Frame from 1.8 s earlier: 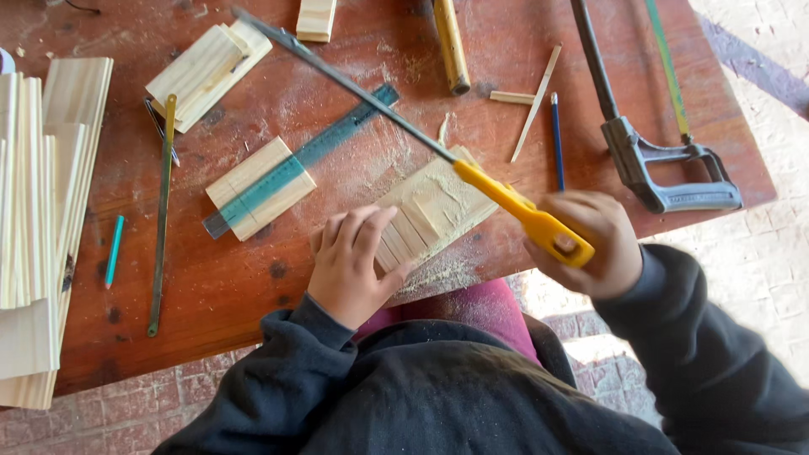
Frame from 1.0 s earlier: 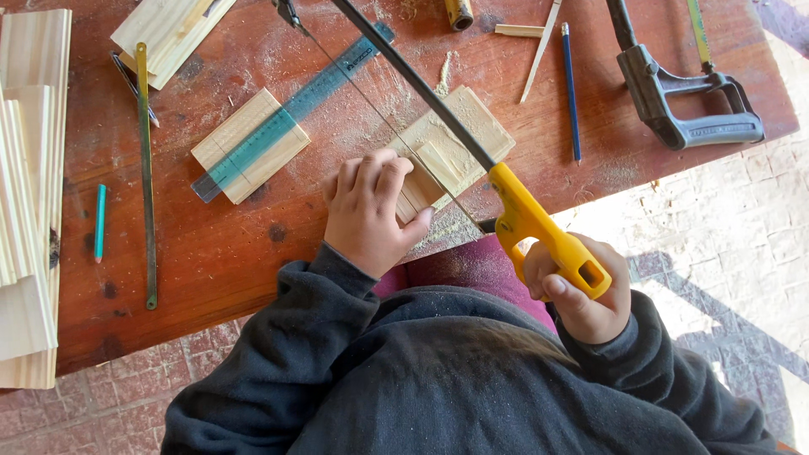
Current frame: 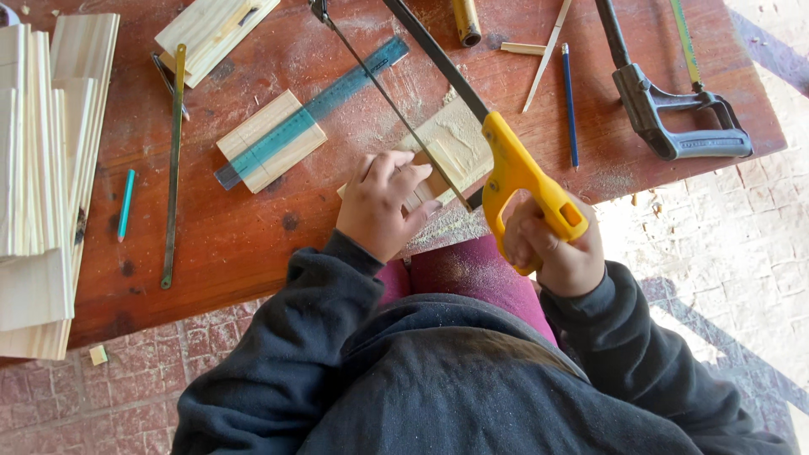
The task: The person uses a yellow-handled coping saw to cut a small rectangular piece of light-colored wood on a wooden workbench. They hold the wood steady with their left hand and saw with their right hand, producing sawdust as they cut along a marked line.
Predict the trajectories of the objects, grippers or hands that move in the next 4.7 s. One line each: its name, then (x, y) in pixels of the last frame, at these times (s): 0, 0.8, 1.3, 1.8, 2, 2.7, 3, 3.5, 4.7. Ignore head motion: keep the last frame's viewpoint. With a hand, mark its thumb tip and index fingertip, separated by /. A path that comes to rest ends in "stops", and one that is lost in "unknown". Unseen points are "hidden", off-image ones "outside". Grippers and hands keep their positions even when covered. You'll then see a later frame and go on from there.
yellow-handled coping saw: (494, 125) (480, 166) (490, 174) (516, 201) (503, 185) (511, 208) (509, 191) (534, 226) (529, 222)
right hand: (520, 225)/(520, 240) (499, 266)/(503, 277) (505, 267)/(509, 285) (529, 293)/(531, 314) (516, 276)/(518, 295) (520, 301)/(518, 315) (523, 279)/(520, 296) (549, 321)/(546, 337) (544, 322)/(539, 332)

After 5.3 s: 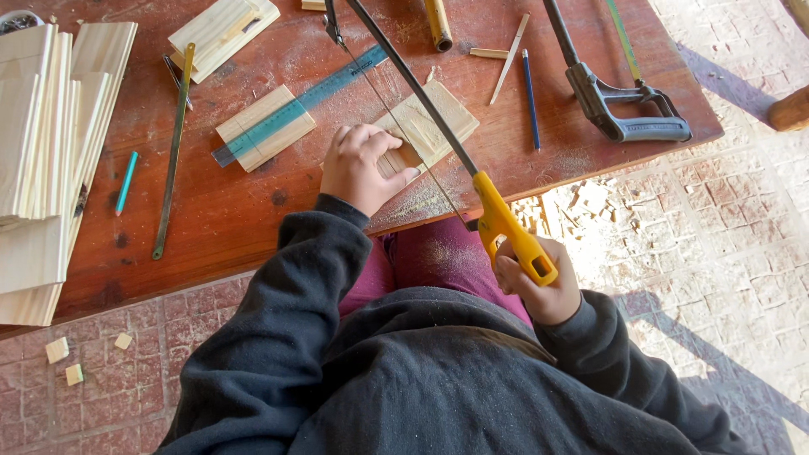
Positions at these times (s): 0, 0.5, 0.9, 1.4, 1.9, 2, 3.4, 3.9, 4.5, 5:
yellow-handled coping saw: (482, 182) (453, 157) (444, 166) (434, 173) (432, 181) (434, 180) (441, 183) stops
small wood block with marked lines: (401, 152) (400, 154) (388, 160) (387, 164) stops
left hand: (410, 173)/(398, 148) (405, 175)/(395, 147) (399, 183)/(385, 152) stops
right hand: (497, 266)/(495, 274) (475, 246)/(476, 258) (472, 272)/(465, 262) (465, 285)/(455, 270) (455, 295)/(447, 278) (457, 294)/(452, 279) (462, 294)/(456, 277) stops

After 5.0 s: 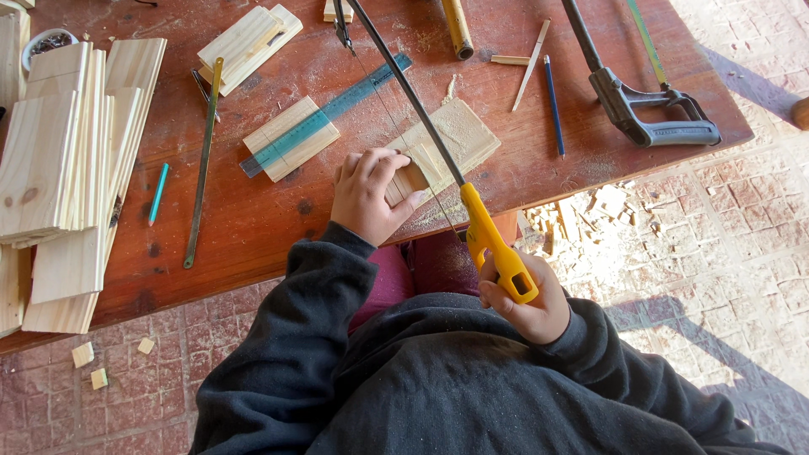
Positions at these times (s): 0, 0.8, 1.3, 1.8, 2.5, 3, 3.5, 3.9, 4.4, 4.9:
yellow-handled coping saw: (469, 192) (475, 186) (475, 182) (498, 195) (464, 145) (468, 170) (498, 197) (499, 194) (474, 172) (489, 187)
right hand: (493, 299)/(484, 285) (496, 293)/(488, 280) (499, 299)/(491, 276) (524, 308)/(514, 294) (483, 229)/(484, 235) (492, 252)/(492, 262) (519, 284)/(517, 298) (519, 282)/(515, 290) (493, 254)/(491, 259) (520, 288)/(513, 283)

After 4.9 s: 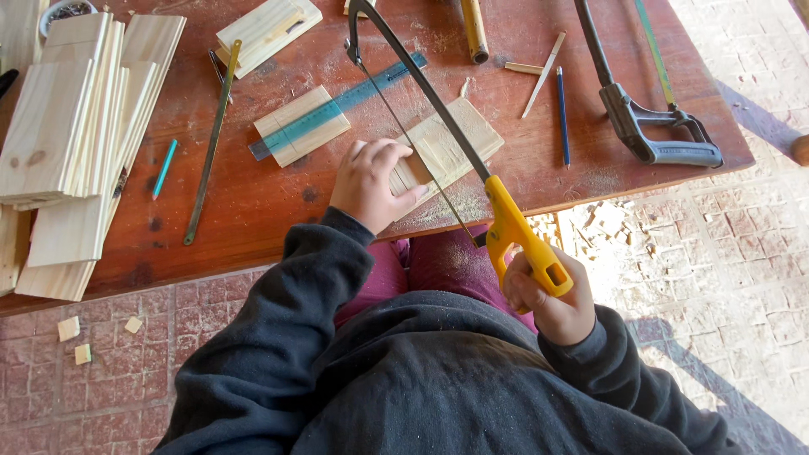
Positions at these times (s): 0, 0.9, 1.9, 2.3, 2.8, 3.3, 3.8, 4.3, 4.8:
yellow-handled coping saw: (494, 187) (474, 196) (462, 127) (473, 180) (487, 186) (444, 124) (480, 165) (458, 129) (464, 133)
right hand: (517, 288)/(510, 284) (499, 319)/(488, 293) (474, 222)/(471, 232) (486, 281)/(481, 279) (497, 289)/(493, 290) (452, 213)/(454, 224) (494, 262)/(491, 267) (468, 215)/(467, 227) (476, 219)/(478, 235)

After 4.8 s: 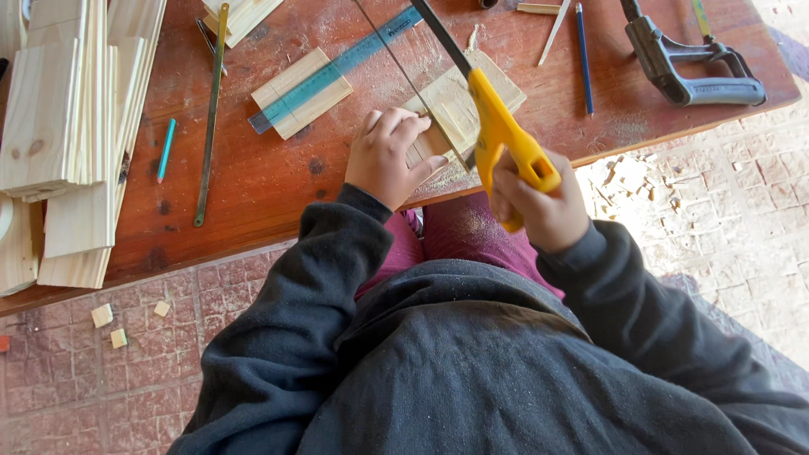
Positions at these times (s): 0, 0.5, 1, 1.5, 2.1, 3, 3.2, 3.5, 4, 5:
yellow-handled coping saw: (478, 82) (490, 123) (511, 158) (511, 153) (516, 153) (516, 152) (511, 147) (516, 162) (515, 166) (530, 169)
right hand: (495, 178)/(498, 194) (507, 224)/(506, 235) (526, 245)/(527, 259) (522, 239)/(524, 252) (528, 242)/(531, 259) (529, 242)/(530, 257) (524, 239)/(523, 252) (527, 249)/(525, 265) (528, 248)/(526, 262) (544, 250)/(545, 271)

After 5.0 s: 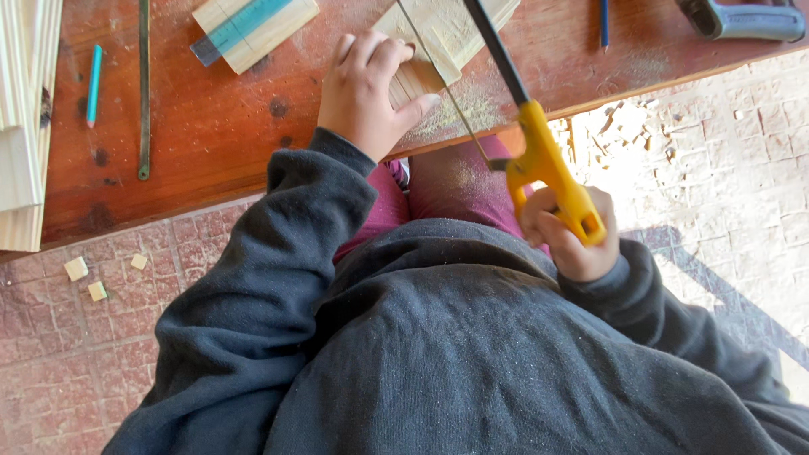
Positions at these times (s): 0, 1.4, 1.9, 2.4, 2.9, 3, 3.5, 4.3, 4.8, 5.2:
yellow-handled coping saw: (531, 115) (507, 63) (507, 14) outside (476, 29) (473, 32) (490, 71) (479, 93) (507, 79) (525, 74)
small wood block with marked lines: (418, 76) (400, 56) (400, 47) (390, 34) (388, 42) (388, 43) (401, 57) (403, 66) (415, 62) (415, 62)
sawdust-covered wooden base board: (434, 38) (434, 38) (434, 38) (434, 38) (434, 38) (434, 38) (434, 38) (416, 20) (392, 46) (389, 48)
left hand: (436, 99)/(407, 60) (417, 77)/(385, 43) (416, 69)/(386, 47) (404, 51)/(379, 52) (401, 78)/(373, 16) (400, 75)/(369, 13) (407, 99)/(369, 6) (404, 119)/(377, 32) (385, 129)/(363, 45) (366, 140)/(352, 60)
right hand: (541, 212)/(540, 235) (530, 178)/(528, 191) (535, 161)/(535, 181) (539, 121)/(537, 134) (508, 169)/(497, 167) (503, 168)/(497, 172) (514, 212)/(503, 207) (516, 232)/(504, 216) (529, 224)/(518, 206) (539, 220)/(528, 204)

